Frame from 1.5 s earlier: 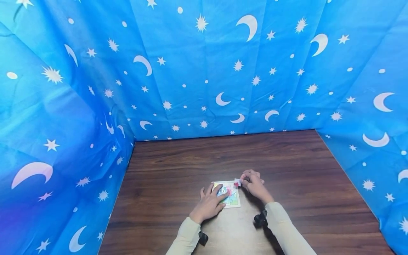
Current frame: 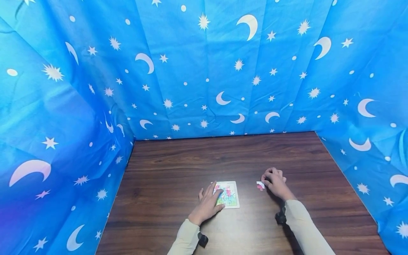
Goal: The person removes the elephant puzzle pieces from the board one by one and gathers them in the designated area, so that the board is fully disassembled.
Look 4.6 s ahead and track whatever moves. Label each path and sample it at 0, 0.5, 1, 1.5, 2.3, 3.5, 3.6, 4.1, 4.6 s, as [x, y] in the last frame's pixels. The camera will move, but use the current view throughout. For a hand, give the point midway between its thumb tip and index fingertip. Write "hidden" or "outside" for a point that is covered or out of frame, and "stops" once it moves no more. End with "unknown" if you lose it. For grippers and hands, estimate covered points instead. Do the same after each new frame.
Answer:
pale blue edge puzzle piece: [225, 187] [225, 187] [225, 187] [225, 187] [227, 184] [249, 186] [249, 186] [249, 187] hidden
right hand: [265, 181] [258, 178] [236, 184] [230, 187] [235, 185] [257, 186] [257, 186] [255, 185] [237, 185]

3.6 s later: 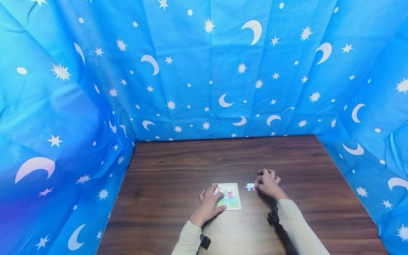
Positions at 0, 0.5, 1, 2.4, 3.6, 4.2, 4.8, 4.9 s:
yellow and magenta corner puzzle piece: [219, 188] [219, 188] [219, 188] [225, 184] [240, 188] stops
right hand: [259, 186] [257, 186] [239, 185] [231, 184] [246, 187] [239, 189] [236, 193] [237, 193]

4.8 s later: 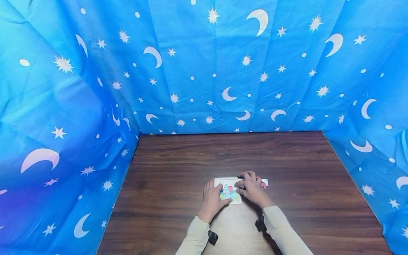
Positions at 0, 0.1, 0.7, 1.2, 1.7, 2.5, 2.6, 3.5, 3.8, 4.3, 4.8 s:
pink and blue edge puzzle piece: [233, 190] [233, 190] [233, 190] [233, 188] [234, 190] [237, 187] [242, 187] [266, 193] stops
right hand: [238, 188] [238, 188] [239, 187] [238, 186] [239, 188] [243, 185] [247, 186] [272, 190] [271, 190] [259, 184] [239, 192]

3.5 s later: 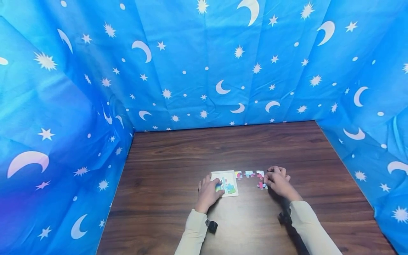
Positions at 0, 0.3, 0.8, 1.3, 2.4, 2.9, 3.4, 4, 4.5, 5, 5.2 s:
blue and green corner puzzle piece: [231, 190] [231, 190] [231, 190] [231, 189] [246, 184] [250, 184] stops
right hand: [268, 182] [267, 182] [255, 177] [235, 186] [251, 182] [255, 181] [254, 181] [235, 183] [228, 185] stops

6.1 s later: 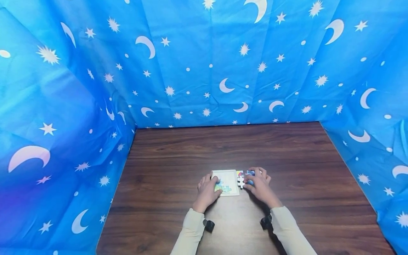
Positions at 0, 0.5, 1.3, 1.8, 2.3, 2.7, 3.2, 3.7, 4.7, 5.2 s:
blue patterned edge puzzle piece: [219, 183] [219, 183] [219, 183] [219, 183] [220, 184] [228, 183] [249, 191] [265, 195] stops
right hand: [247, 184] [248, 188] [228, 182] [224, 184] [226, 183] [236, 183] [258, 192] [273, 196] [256, 189] [234, 188]

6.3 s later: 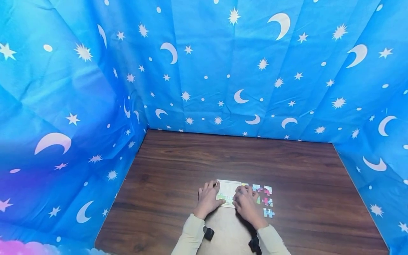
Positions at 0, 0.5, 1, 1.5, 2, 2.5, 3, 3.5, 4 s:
blue and green edge puzzle piece: [229, 200] [232, 199] [251, 204] [255, 211] [256, 212] [257, 212] [259, 212] [259, 212] hidden
light green corner puzzle piece: [221, 198] [221, 198] [221, 198] [221, 198] [221, 198] [221, 198] [221, 198] [221, 198] [229, 195]
right hand: [236, 202] [240, 200] [260, 205] [265, 210] [262, 210] [243, 203] [228, 200] [227, 201] [234, 198]

